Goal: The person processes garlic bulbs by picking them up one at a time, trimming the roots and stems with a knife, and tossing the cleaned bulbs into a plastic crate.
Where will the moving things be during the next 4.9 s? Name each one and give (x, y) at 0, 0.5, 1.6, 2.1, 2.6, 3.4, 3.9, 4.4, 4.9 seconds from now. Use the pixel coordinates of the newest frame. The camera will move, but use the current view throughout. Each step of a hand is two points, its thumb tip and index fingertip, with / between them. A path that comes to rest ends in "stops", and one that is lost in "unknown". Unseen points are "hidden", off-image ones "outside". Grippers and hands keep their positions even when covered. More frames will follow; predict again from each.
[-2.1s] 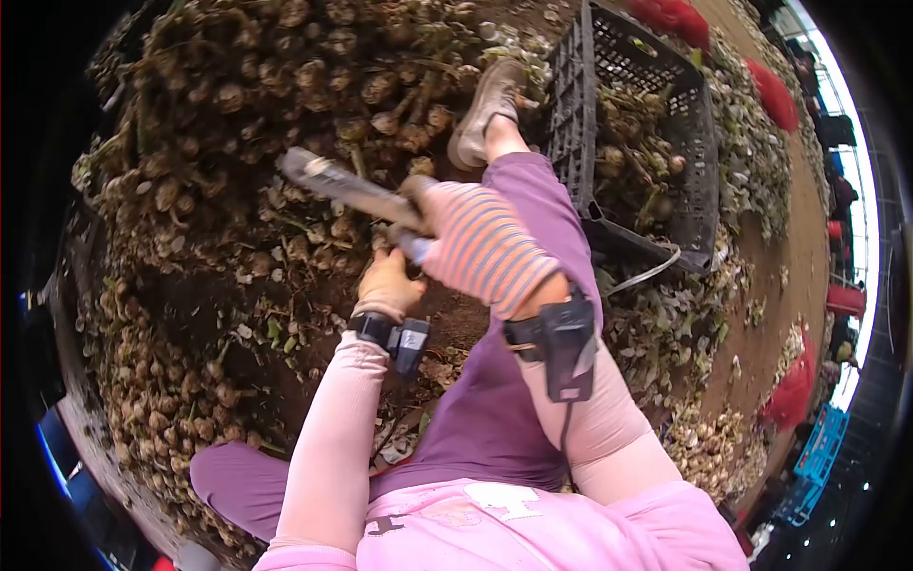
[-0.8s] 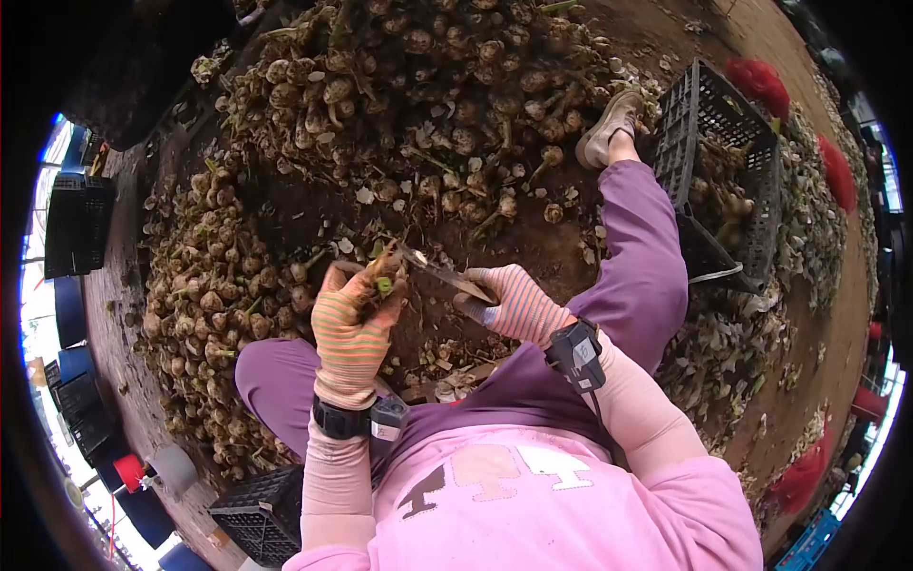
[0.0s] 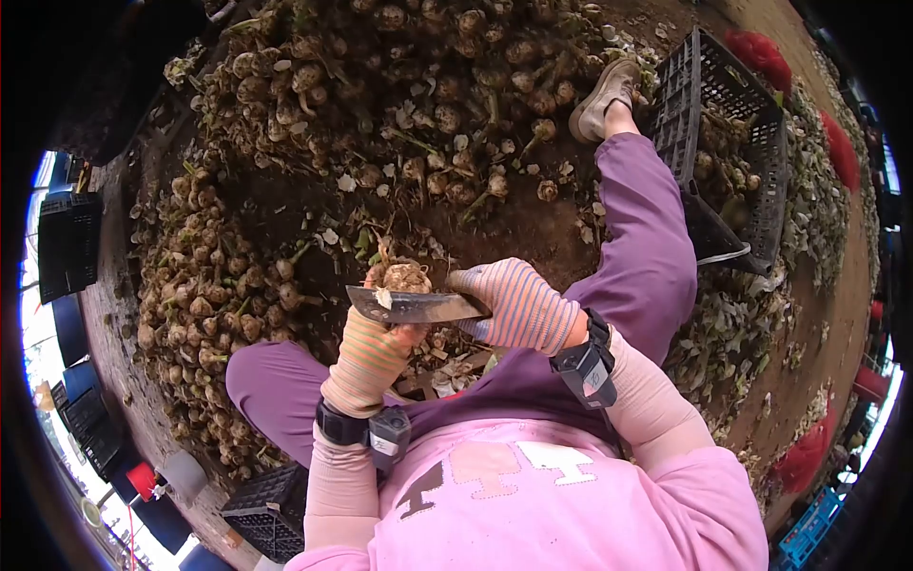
broad-bladed knife: (417, 305) (434, 338) (426, 282) (473, 214) (462, 201) (444, 327) (439, 256) (425, 324) (448, 244)
garlic bulb with short stem: (405, 280) (417, 316) (371, 373) hidden hidden hidden hidden hidden hidden
garlic bulb with green stem: (496, 186) (496, 186) (496, 186) (496, 186) (497, 199) (425, 299) (347, 318) (412, 294) (304, 321)
left hand: (430, 321)/(433, 295) (445, 361)/(428, 304) (374, 373)/(369, 324) (348, 207)/(349, 200) (498, 201)/(490, 192) (447, 351)/(426, 275) (349, 317)/(359, 308) (431, 325)/(410, 272) (276, 306)/(315, 276)
right hand: (466, 323)/(453, 292) (471, 330)/(452, 305) (452, 292)/(457, 283) (468, 246)/(474, 252) (486, 236)/(488, 222) (472, 314)/(461, 290) (458, 280)/(455, 266) (463, 319)/(455, 295) (444, 279)/(443, 277)

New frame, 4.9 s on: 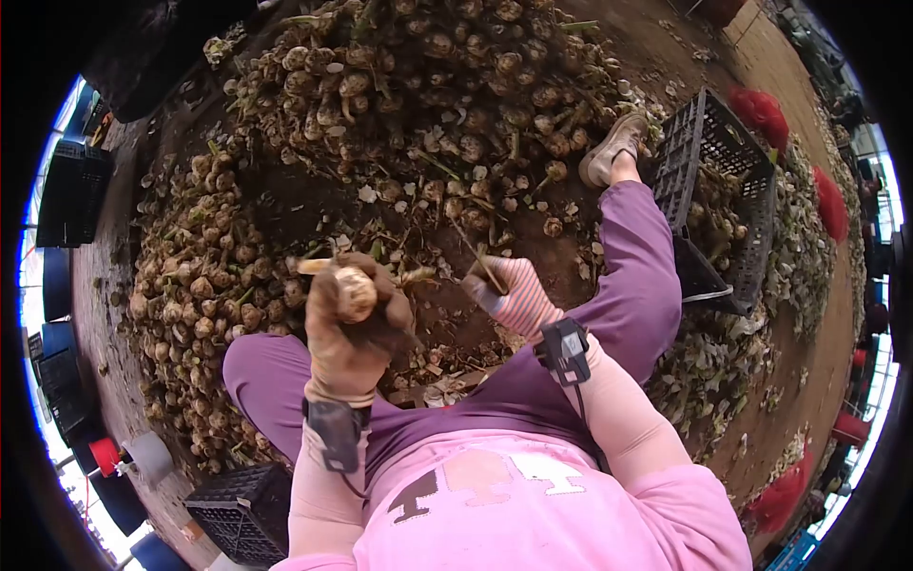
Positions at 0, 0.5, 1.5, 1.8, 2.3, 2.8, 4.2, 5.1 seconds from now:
broad-bladed knife: (475, 256) (474, 246) (473, 229) (454, 305) (478, 259) (552, 197) (497, 236) (448, 319)
garlic bulb with green stem: (352, 294) (188, 302) hidden hidden hidden hidden hidden hidden
pale garlic bulb: hidden hidden (443, 219) (437, 264) (393, 281) hidden hidden hidden
muddy garlic bulb: hidden hidden hidden hidden hidden hidden (358, 236) (439, 282)
left hand: (326, 276)/(366, 257) (161, 310)/(180, 275) (429, 259)/(436, 221) (450, 308)/(454, 257) (380, 286)/(402, 277) (475, 222)/(447, 210) (340, 275)/(358, 213) (465, 329)/(441, 259)
right hand: (468, 285)/(465, 285) (468, 288)/(465, 288) (489, 266)/(488, 251) (496, 315)/(486, 284) (504, 287)/(504, 273) (520, 237)/(520, 242) (486, 289)/(483, 290) (491, 325)/(483, 299)

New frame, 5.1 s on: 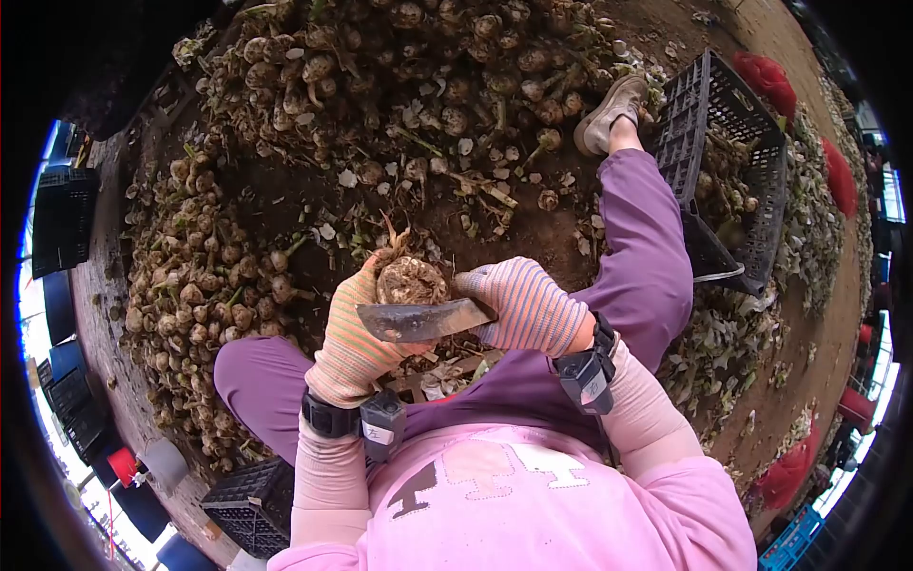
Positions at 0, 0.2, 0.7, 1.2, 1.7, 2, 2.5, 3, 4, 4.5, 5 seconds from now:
broad-bladed knife: (427, 320) (436, 329) (437, 246) (482, 204) (453, 200) (440, 224) (424, 317) (443, 239) (414, 240) (400, 241) (486, 166)
muddy garlic bulb: (411, 284) (417, 297) (381, 336) hidden hidden hidden hidden hidden hidden hidden hidden
round garlic bulb: (417, 168) (417, 168) (417, 168) (417, 168) (408, 171) (361, 193) (414, 282) (343, 289) (292, 271) (326, 263) (408, 293)
left hand: (442, 336)/(413, 257) (451, 348)/(430, 279) (412, 385)/(402, 315) (332, 196)/(325, 190) (414, 188)/(398, 174) (378, 233)/(370, 178) (442, 333)/(421, 280) (362, 325)/(362, 285) (266, 271)/(286, 245) (305, 271)/(318, 229) (392, 280)/(411, 246)
right hand: (475, 324)/(464, 296) (473, 323)/(461, 299) (456, 271)/(450, 254) (469, 238)/(472, 242) (465, 232)/(470, 224) (462, 257)/(460, 238) (465, 318)/(445, 286) (449, 275)/(451, 271) (435, 294)/(435, 295) (411, 300)/(410, 301) (438, 239)/(435, 237)

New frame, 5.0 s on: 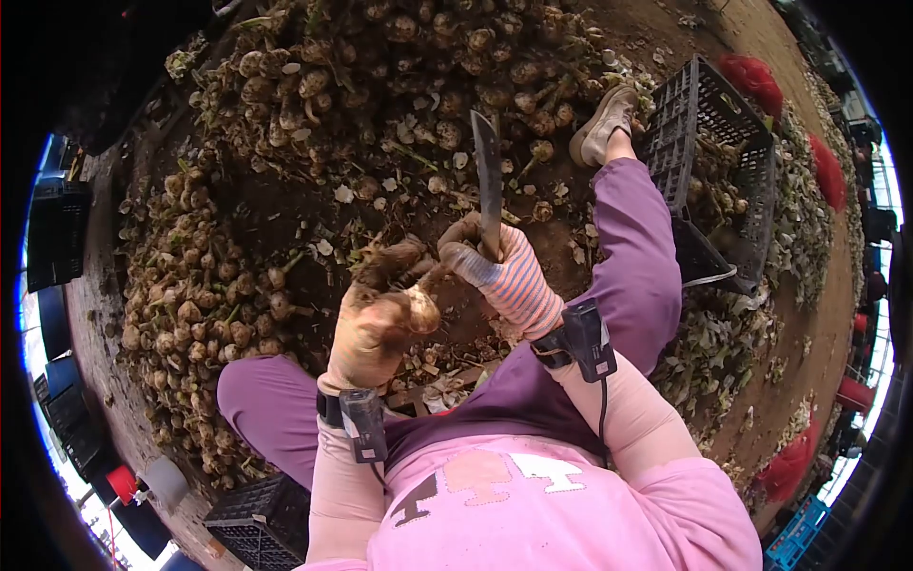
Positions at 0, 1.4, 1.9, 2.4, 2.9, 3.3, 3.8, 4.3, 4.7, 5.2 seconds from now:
broad-bladed knife: (489, 183) (426, 281) (470, 217) (476, 223) (609, 210) (654, 197) (497, 213) (507, 201) (516, 190) (436, 302)
round garlic bulb: (419, 310) (297, 296) hidden hidden hidden hidden hidden hidden hidden hidden
small garlic bulb: (437, 184) (437, 184) (437, 184) (440, 169) (519, 128) hidden hidden hidden hidden hidden
garlic bulb with thick stalk: hidden hidden hidden (476, 189) (478, 189) (479, 190) (448, 202) (348, 248) (375, 255) (401, 279)
left hand: (401, 297)/(418, 263) (313, 286)/(311, 267) (258, 243)/(272, 235) (440, 189)/(441, 181) (518, 164)/(527, 127) (477, 210)/(493, 191) (449, 223)/(456, 191) (382, 257)/(375, 233) (420, 307)/(415, 235) (425, 314)/(416, 273)
right hand: (445, 256)/(441, 253) (436, 319)/(437, 317) (455, 277)/(453, 278) (472, 250)/(466, 238) (532, 242)/(528, 233) (583, 215)/(571, 216) (501, 248)/(497, 242) (462, 286)/(458, 280) (501, 249)/(465, 245) (471, 320)/(462, 289)

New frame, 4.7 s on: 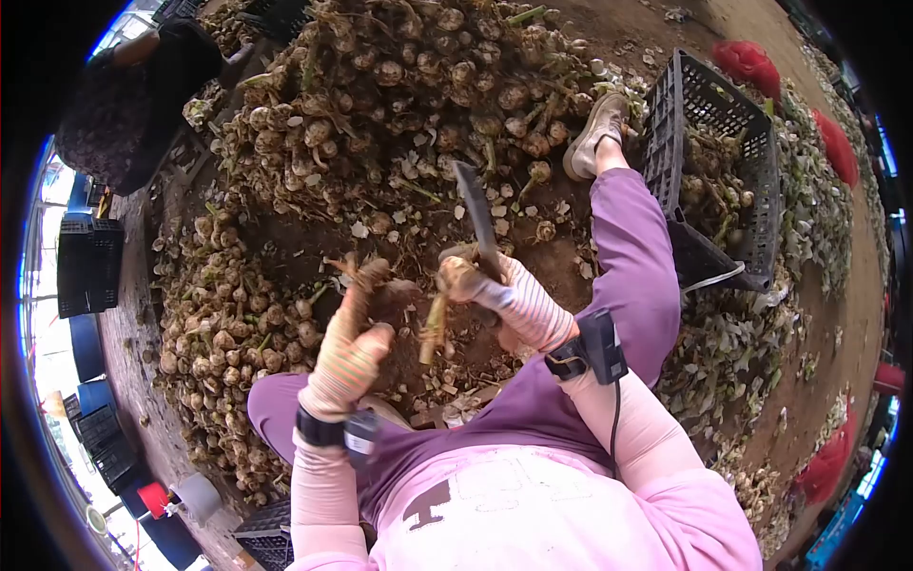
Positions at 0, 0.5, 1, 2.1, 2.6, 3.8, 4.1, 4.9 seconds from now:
broad-bladed knife: (479, 218) (428, 324) (433, 359) (434, 254) (427, 262) (459, 253) (467, 247) (643, 212)
garlic bulb with thick stalk: (365, 285) (393, 304) (408, 338) hidden hidden hidden hidden hidden
left hand: (403, 327)/(397, 266) (414, 334)/(406, 299) (433, 380)/(429, 338) (389, 250)/(372, 222) (390, 235)/(366, 217) (327, 211)/(328, 209) (399, 186)/(404, 181) (567, 128)/(567, 103)
right hand: (465, 273)/(443, 271) (459, 338)/(450, 311) (466, 349)/(448, 325) (439, 283)/(441, 278) (434, 283)/(440, 279) (469, 284)/(466, 276) (464, 261)/(476, 259) (562, 238)/(553, 239)

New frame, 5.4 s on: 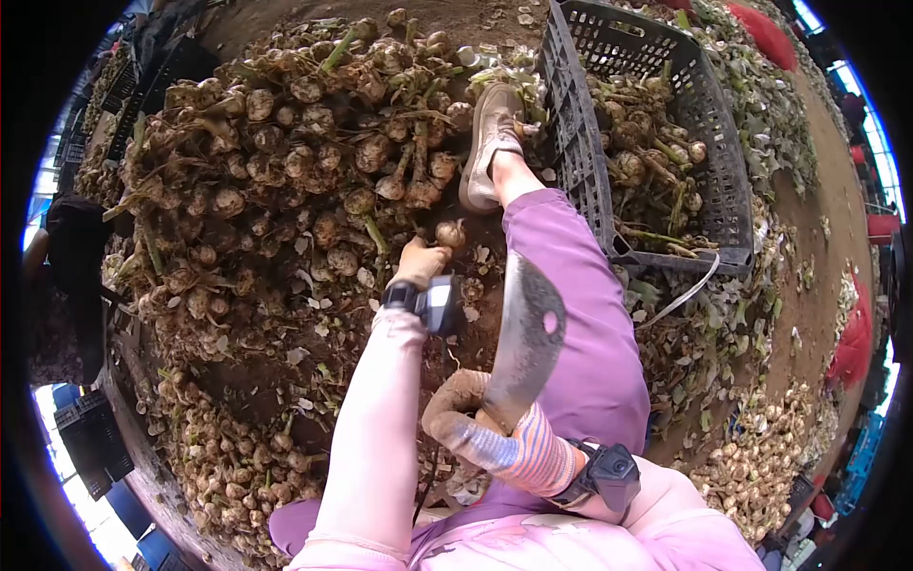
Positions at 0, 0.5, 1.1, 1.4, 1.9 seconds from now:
broad-bladed knife: (524, 345) (366, 467) (384, 515) (405, 513) hidden
garlic bulb with thin green stem: (451, 234) (310, 478) (349, 513) (365, 543) outside
left hand: (445, 243)/(433, 241) (331, 507)/(327, 450) (393, 536)/(350, 490) (383, 553)/(381, 519) (275, 562)/(297, 544)
right hand: (436, 430)/(431, 427) (411, 476)/(399, 446) (423, 507)/(396, 489) (413, 498)/(392, 482) (387, 499)/(391, 492)

